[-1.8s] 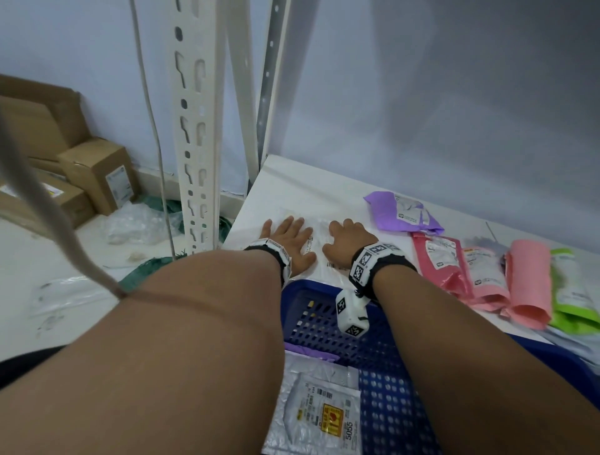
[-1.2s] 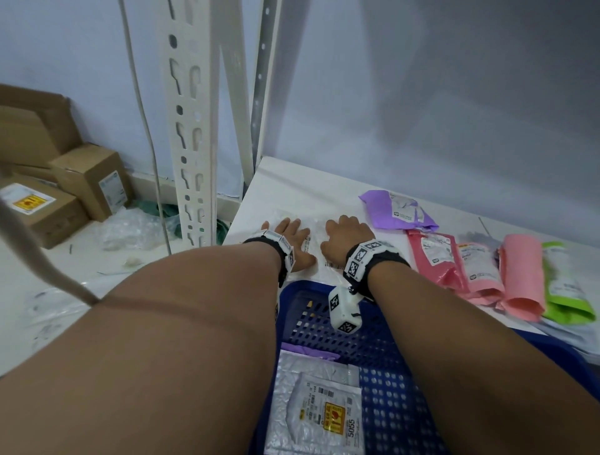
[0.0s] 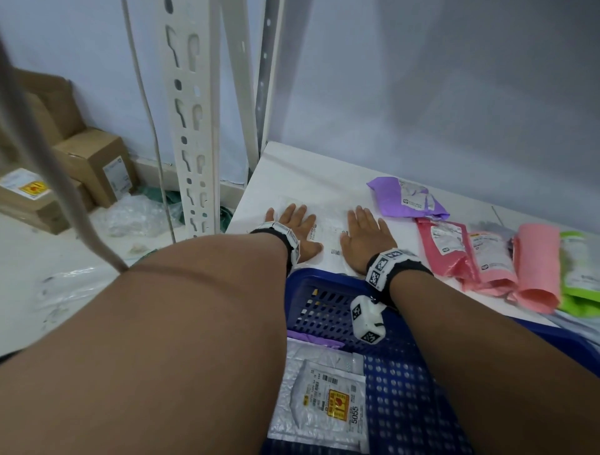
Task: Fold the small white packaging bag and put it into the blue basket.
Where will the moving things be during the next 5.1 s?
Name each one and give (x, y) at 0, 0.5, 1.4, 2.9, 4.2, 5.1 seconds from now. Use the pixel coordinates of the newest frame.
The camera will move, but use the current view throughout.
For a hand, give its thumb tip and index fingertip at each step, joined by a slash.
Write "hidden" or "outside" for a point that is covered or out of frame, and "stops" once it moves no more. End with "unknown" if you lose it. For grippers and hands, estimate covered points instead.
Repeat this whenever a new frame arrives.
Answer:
right hand: (342, 232)/(351, 210) (339, 234)/(346, 213) (349, 238)/(356, 221) (334, 238)/(344, 218) (351, 235)/(363, 219) (333, 237)/(337, 217)

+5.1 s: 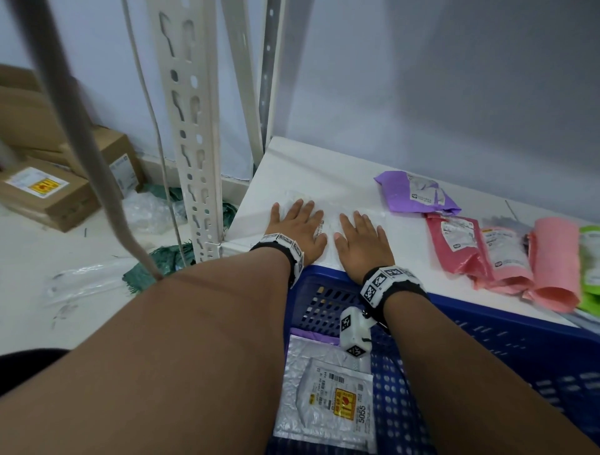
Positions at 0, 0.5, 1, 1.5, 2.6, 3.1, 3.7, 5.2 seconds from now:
right hand: (339, 233)/(343, 213) (339, 233)/(345, 213) (352, 232)/(358, 214) (336, 234)/(338, 214) (354, 232)/(361, 214) (326, 225)/(329, 208) (344, 229)/(358, 204) (360, 232)/(375, 217)

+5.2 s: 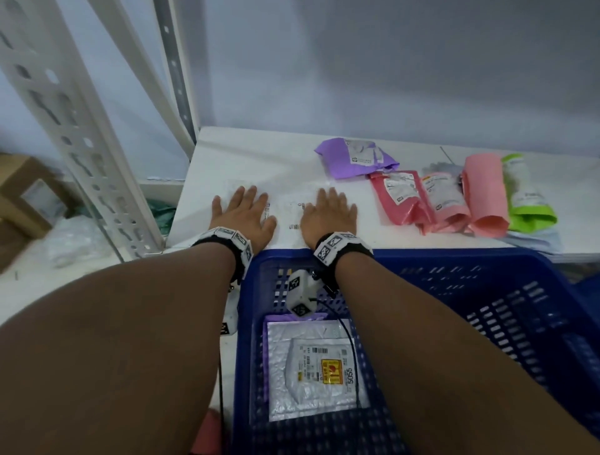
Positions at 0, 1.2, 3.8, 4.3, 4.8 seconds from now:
small white packaging bag: (281, 214) (277, 210) (313, 353) (319, 358) (312, 360)
left hand: (271, 215)/(263, 191) (235, 198)/(221, 192) (274, 355)/(265, 342) (294, 347)/(274, 319) (310, 388)/(303, 327)
right hand: (309, 206)/(322, 189) (331, 205)/(331, 192) (356, 345)/(358, 347) (356, 337)/(357, 327) (323, 372)/(313, 329)

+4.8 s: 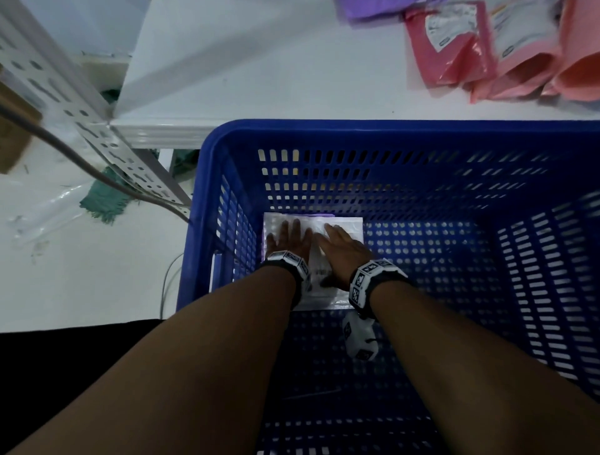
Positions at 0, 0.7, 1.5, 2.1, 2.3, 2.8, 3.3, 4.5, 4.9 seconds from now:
left hand: (309, 286)/(306, 228) (301, 285)/(306, 230) (304, 271)/(307, 233) (303, 275)/(308, 233) (300, 280)/(307, 234) (302, 285)/(309, 231) (327, 283)/(320, 230) (320, 247)/(315, 241) (318, 252)/(313, 241)
right hand: (325, 273)/(317, 231) (336, 277)/(325, 239) (335, 289)/(324, 235) (337, 286)/(324, 235) (334, 284)/(323, 234) (330, 284)/(323, 236) (320, 256)/(324, 246) (343, 223)/(341, 233) (340, 232)/(338, 238)

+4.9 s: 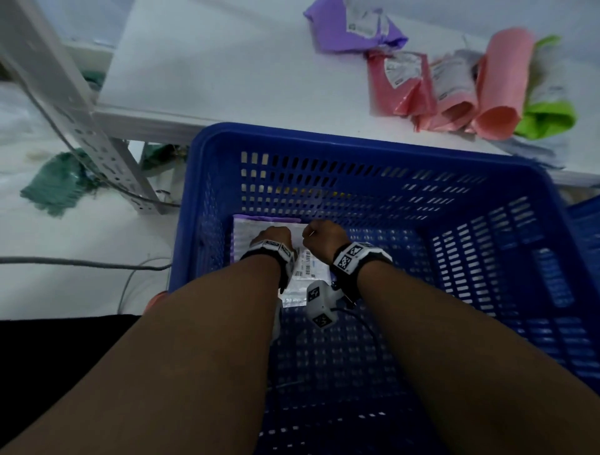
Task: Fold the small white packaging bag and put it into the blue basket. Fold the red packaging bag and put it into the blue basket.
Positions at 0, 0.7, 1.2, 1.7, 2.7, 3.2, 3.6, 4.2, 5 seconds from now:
red packaging bag: (401, 83) (401, 83) (401, 83) (401, 83) (404, 77) (341, 92) (310, 95) (286, 91) (281, 99)
left hand: (287, 252)/(282, 242) (294, 242)/(289, 232) (274, 282)/(275, 239) (333, 202)/(336, 197) (378, 105)/(374, 86) (299, 93)/(324, 88) (276, 55)/(294, 30) (361, 94)/(348, 76) (275, 96)/(266, 68)
right hand: (308, 234)/(306, 240) (300, 249)/(299, 240) (290, 285)/(295, 245) (327, 211)/(327, 204) (384, 114)/(382, 104) (364, 92)/(362, 81) (308, 105)/(319, 92) (310, 116)/(316, 100) (288, 81)/(303, 84)

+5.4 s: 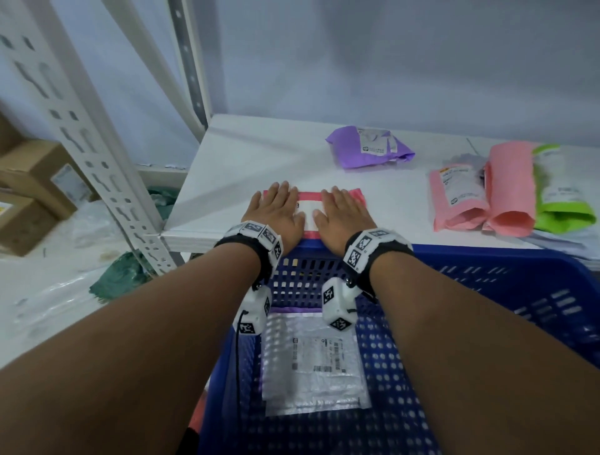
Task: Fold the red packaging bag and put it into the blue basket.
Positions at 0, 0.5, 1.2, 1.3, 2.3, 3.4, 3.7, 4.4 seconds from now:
left hand: (300, 211)/(293, 186) (303, 213)/(294, 187) (305, 212)/(304, 186) (306, 214)/(308, 190) (309, 216)/(304, 189) stops
right hand: (316, 210)/(323, 189) (328, 207)/(349, 188) (316, 211)/(323, 188) (314, 214)/(315, 188) (333, 209)/(336, 188) (300, 204)/(306, 186) (356, 207)/(364, 190) (333, 216)/(342, 185)

